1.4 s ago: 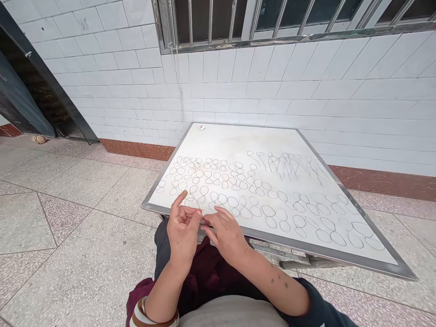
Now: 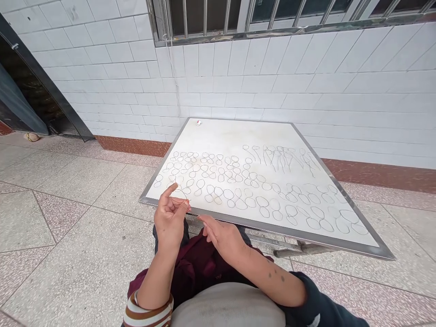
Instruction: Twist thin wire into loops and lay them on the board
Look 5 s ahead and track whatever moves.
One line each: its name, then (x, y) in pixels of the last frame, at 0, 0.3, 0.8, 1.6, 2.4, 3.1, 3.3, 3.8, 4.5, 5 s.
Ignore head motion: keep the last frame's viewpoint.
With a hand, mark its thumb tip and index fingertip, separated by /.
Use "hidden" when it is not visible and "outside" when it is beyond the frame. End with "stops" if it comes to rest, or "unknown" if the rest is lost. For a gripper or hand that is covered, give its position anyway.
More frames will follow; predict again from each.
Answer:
thin wire loop: (193, 213) (194, 213) (204, 210) (208, 206) (205, 207) (196, 217) (196, 220) (194, 223) (212, 240) (215, 242)
left hand: (188, 200)/(177, 185) (190, 200)/(179, 185) (204, 200)/(188, 182) (207, 201)/(192, 187) (205, 201)/(194, 188) (188, 201)/(175, 186) (187, 202)/(175, 187) (186, 205)/(172, 188) (216, 224)/(204, 198) (220, 231)/(210, 207)
right hand: (208, 228)/(197, 221) (213, 230)/(199, 219) (206, 214)/(207, 213) (209, 209)/(208, 211) (208, 210)/(201, 212) (208, 229)/(204, 238) (209, 232)/(204, 239) (209, 235)/(197, 232) (217, 224)/(216, 223) (220, 222)/(223, 223)

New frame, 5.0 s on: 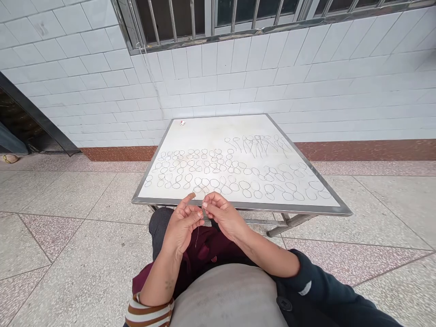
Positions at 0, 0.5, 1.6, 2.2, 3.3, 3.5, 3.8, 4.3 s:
left hand: (203, 212)/(195, 194) (199, 210)/(193, 194) (203, 207)/(193, 194) (196, 205)/(189, 193) (200, 207)/(188, 192) (195, 205)/(179, 189) (181, 198)/(163, 186) (191, 193)/(175, 181)
right hand: (203, 204)/(206, 205) (201, 206)/(204, 207) (201, 201)/(203, 203) (200, 204)/(203, 202) (194, 214)/(201, 212) (194, 217)/(197, 219) (197, 224)/(196, 227) (209, 213)/(208, 215)

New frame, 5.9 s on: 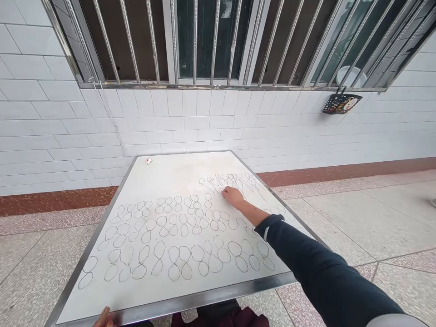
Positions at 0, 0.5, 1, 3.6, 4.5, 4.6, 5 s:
thin wire loop: hidden hidden hidden (211, 210) (232, 321) (230, 319) outside
right hand: (221, 193)/(223, 192) (211, 221)/(209, 225) outside (214, 205)/(212, 207) (232, 307)/(236, 304) (230, 307)/(233, 305) (231, 316)/(232, 318)

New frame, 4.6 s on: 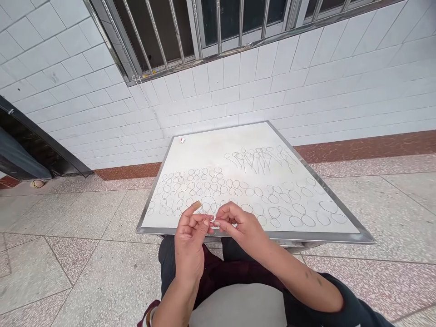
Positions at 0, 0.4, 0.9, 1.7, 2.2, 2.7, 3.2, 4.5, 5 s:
thin wire loop: (214, 224) (214, 235) (208, 235) (212, 229) (214, 228) (214, 228) (213, 229) (213, 229) (209, 228)
left hand: (207, 219)/(199, 204) (205, 224)/(198, 208) (206, 224)/(194, 208) (208, 229)/(195, 210) (208, 228)/(199, 210) (206, 224)/(201, 211) (205, 224)/(200, 211) (204, 227)/(193, 210) (193, 222)/(182, 209)
right hand: (216, 221)/(218, 221) (216, 224)/(217, 226) (210, 232)/(210, 232) (215, 225)/(215, 228) (216, 224)/(217, 228) (217, 225)/(218, 229) (220, 223)/(222, 224) (225, 218)/(227, 222) (225, 225)/(229, 229)

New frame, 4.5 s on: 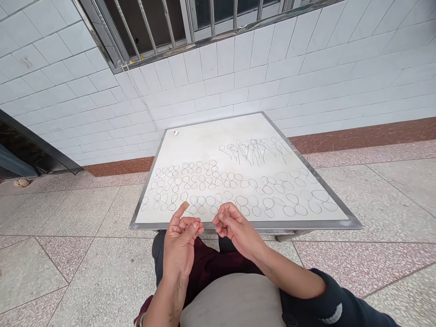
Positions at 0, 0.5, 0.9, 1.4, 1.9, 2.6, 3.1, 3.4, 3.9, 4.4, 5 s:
thin wire loop: (208, 223) (204, 222) (198, 226) (202, 226) (206, 228) (210, 230) (209, 228) stops
left hand: (198, 222)/(187, 204) (187, 217)/(175, 204) (189, 218)/(179, 205) (199, 221)/(190, 206) (196, 220)/(185, 206) (200, 223)/(191, 209) (201, 221)/(194, 209) (199, 220)/(194, 209) (202, 220)/(197, 207) (205, 224)/(198, 204) (207, 223)/(206, 204)
right hand: (220, 212)/(222, 215) (220, 218)/(224, 222) (205, 241)/(203, 231) (205, 226)/(199, 225) (209, 221)/(207, 221) (213, 227)/(205, 221) (214, 225)/(203, 220) (213, 224)/(204, 221) (213, 225)/(205, 225) (215, 228)/(207, 230) (217, 227)/(211, 228)

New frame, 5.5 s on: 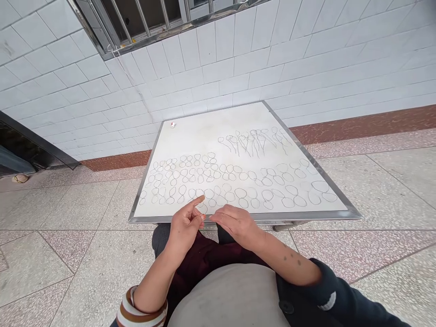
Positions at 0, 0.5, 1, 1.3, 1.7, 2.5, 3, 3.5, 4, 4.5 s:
thin wire loop: (208, 219) (213, 211) (212, 211) (210, 213) stops
left hand: (205, 215)/(205, 197) (206, 206)/(199, 187) (208, 207)/(199, 193) (206, 208)/(196, 193) (207, 210)/(193, 192) (198, 209)/(185, 193) (200, 209)/(182, 191) (206, 212)/(190, 194) (199, 211)/(181, 194) (197, 211)/(192, 199)
right hand: (218, 219)/(209, 222) (219, 210)/(216, 213) (217, 210)/(214, 213) (216, 212)/(210, 214) (216, 213)/(212, 214) (216, 218)/(214, 220) (219, 216)/(217, 216) (218, 219)/(213, 218) (217, 221)/(213, 218) (220, 218)/(214, 217)

